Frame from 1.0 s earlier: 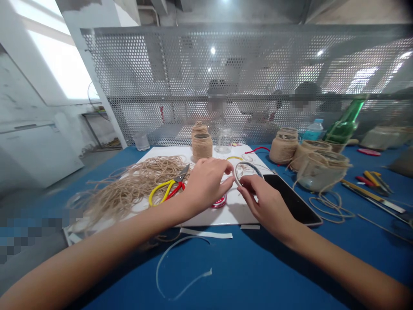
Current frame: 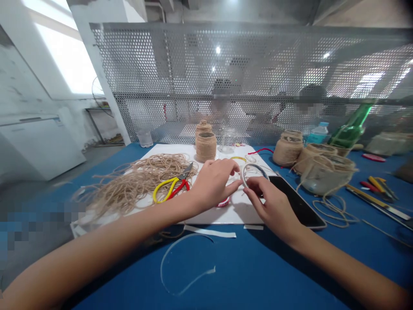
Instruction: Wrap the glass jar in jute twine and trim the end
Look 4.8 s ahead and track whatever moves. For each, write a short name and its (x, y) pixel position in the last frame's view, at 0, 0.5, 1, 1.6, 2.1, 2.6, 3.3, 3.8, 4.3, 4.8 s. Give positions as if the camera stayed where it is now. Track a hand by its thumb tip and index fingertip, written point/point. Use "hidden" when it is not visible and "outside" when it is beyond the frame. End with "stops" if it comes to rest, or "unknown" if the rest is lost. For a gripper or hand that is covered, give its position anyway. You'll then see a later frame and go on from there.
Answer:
red jar lid: (224, 202) (224, 202) (224, 202) (224, 202) (224, 202) (224, 202) (224, 202) (224, 202) (211, 196) (217, 198)
thin white tape roll: (256, 178) (249, 184) (249, 188) (259, 175) (253, 184) stops
short white tape strip: hidden hidden hidden hidden (212, 206) (207, 200) (191, 207) (213, 191) (208, 186) (209, 194)
left hand: (242, 182)/(238, 175) (239, 181)/(236, 182) (236, 177)/(236, 178) (239, 183)/(238, 186) (203, 198)/(200, 200) (199, 191)/(197, 193) (190, 197)/(185, 197) (203, 184)/(202, 187) (200, 183)/(196, 186) (202, 188)/(198, 191)
right hand: (247, 191)/(246, 187) (245, 192)/(245, 204) (255, 192)/(244, 197) (265, 181)/(257, 187) (235, 200)/(231, 205) (232, 201)/(230, 207) (231, 203)/(227, 205) (224, 198)/(220, 200) (214, 208)/(217, 179) (229, 211)/(219, 184)

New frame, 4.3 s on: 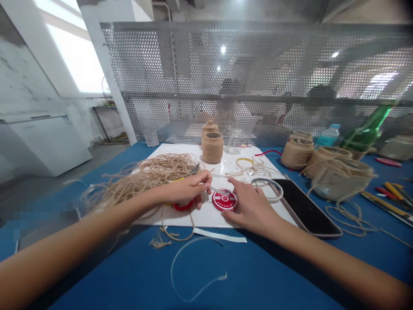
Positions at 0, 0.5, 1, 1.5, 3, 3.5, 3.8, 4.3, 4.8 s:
red jar lid: (225, 200) (230, 202) (233, 203) stops
short white tape strip: (220, 189) (222, 198) (234, 196) (236, 211) (233, 213) (233, 213) (233, 212) (235, 212) hidden
left hand: (212, 186)/(208, 189) (215, 191)/(211, 194) (225, 196)/(221, 199) (224, 210)/(219, 212) (226, 210)/(221, 205) (226, 207)/(221, 206) (226, 207)/(222, 205) (227, 210)/(224, 207) (224, 222)/(230, 217)
right hand: (225, 212)/(228, 181) (241, 215)/(230, 186) (248, 198)/(247, 205) (249, 208)/(250, 217) (250, 207)/(250, 212) (249, 210)/(245, 212) (250, 208)/(244, 208) (252, 204)/(253, 207) (252, 231)/(238, 218)

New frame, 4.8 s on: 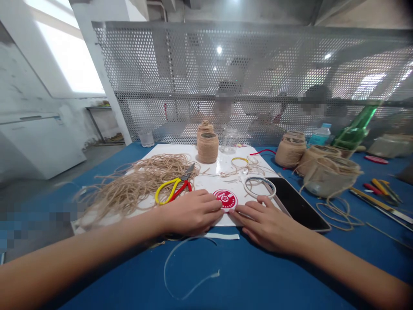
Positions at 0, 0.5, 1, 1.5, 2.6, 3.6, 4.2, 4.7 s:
red jar lid: (225, 200) (227, 200) (228, 201) (229, 202) (227, 201) (221, 201) (226, 202) (236, 176)
left hand: (216, 220)/(222, 215) (218, 219)/(228, 214) (218, 215)/(228, 209) (217, 218)/(226, 211) (218, 215)/(218, 213) (212, 200)/(219, 196) (227, 215)/(229, 184) (232, 187)/(234, 162)
right hand: (244, 228)/(230, 216) (242, 227)/(231, 216) (249, 218)/(228, 211) (250, 221)/(236, 213) (250, 221)/(226, 208) (234, 220)/(223, 219) (251, 194)/(238, 190) (252, 188)/(245, 194)

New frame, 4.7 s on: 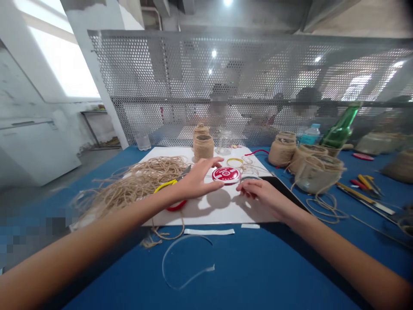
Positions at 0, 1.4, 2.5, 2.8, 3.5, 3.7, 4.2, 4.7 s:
red jar lid: (226, 175) (248, 184) (245, 187) (245, 186) (244, 188) stops
left hand: (224, 185)/(225, 162) (234, 192)/(230, 195) (230, 195)/(228, 199) (232, 195)/(228, 198) (230, 198)/(227, 201) stops
right hand: (243, 186)/(237, 191) (244, 191)/(242, 196) (240, 194)/(240, 202) (241, 194)/(242, 201) (239, 196)/(240, 202) stops

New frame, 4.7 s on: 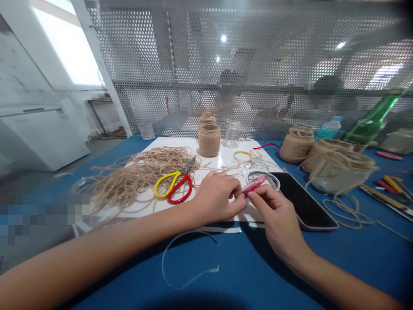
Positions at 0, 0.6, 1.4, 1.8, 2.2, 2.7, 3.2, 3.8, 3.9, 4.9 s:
red jar lid: (254, 185) (258, 183) (248, 172) (248, 173) (250, 175) (244, 182) (237, 188) (226, 198) stops
thin white tape roll: (265, 181) (265, 181) (265, 181) (265, 181) (265, 181) (265, 181) (265, 181) (260, 181) (261, 181) (247, 176)
left hand: (242, 196)/(236, 200) (242, 191)/(238, 192) (228, 180)/(227, 183) (223, 175)/(221, 179) (210, 166)/(209, 170) (220, 181)/(234, 161) (238, 210)/(246, 166) (228, 192)/(231, 174) (224, 184)/(228, 172) (248, 177)/(243, 180)
right hand: (249, 193)/(251, 200) (251, 190)/(250, 196) (265, 179)/(262, 177) (268, 178)/(264, 178) (272, 175)/(269, 174) (263, 176)/(259, 175) (257, 180)/(250, 181) (261, 191)/(259, 190) (262, 192)/(260, 193) (252, 196)/(246, 175)

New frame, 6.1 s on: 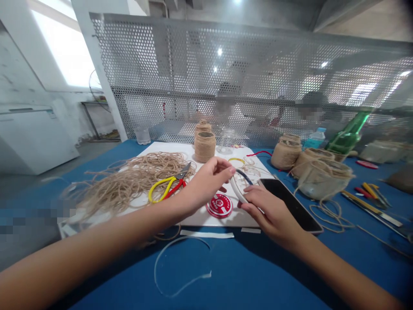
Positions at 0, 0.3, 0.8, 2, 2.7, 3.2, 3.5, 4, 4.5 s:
thin white tape roll: (243, 187) (248, 187) (233, 192) (240, 193) (244, 201) (255, 189) stops
left hand: (235, 169)/(233, 170) (248, 194)/(243, 189) (225, 175)/(217, 186) (228, 175)/(224, 187) (236, 188)/(223, 193) (241, 186)/(239, 180) (240, 186)/(240, 186) (238, 186)/(237, 181) (235, 187)/(234, 187)
right hand: (243, 206)/(242, 212) (242, 208)/(245, 216) (256, 213)/(246, 211) (258, 207)/(249, 212) (253, 211)/(245, 218) (248, 206)/(243, 209) (245, 207)/(241, 209) (244, 205)/(241, 209) (243, 204)/(241, 207)

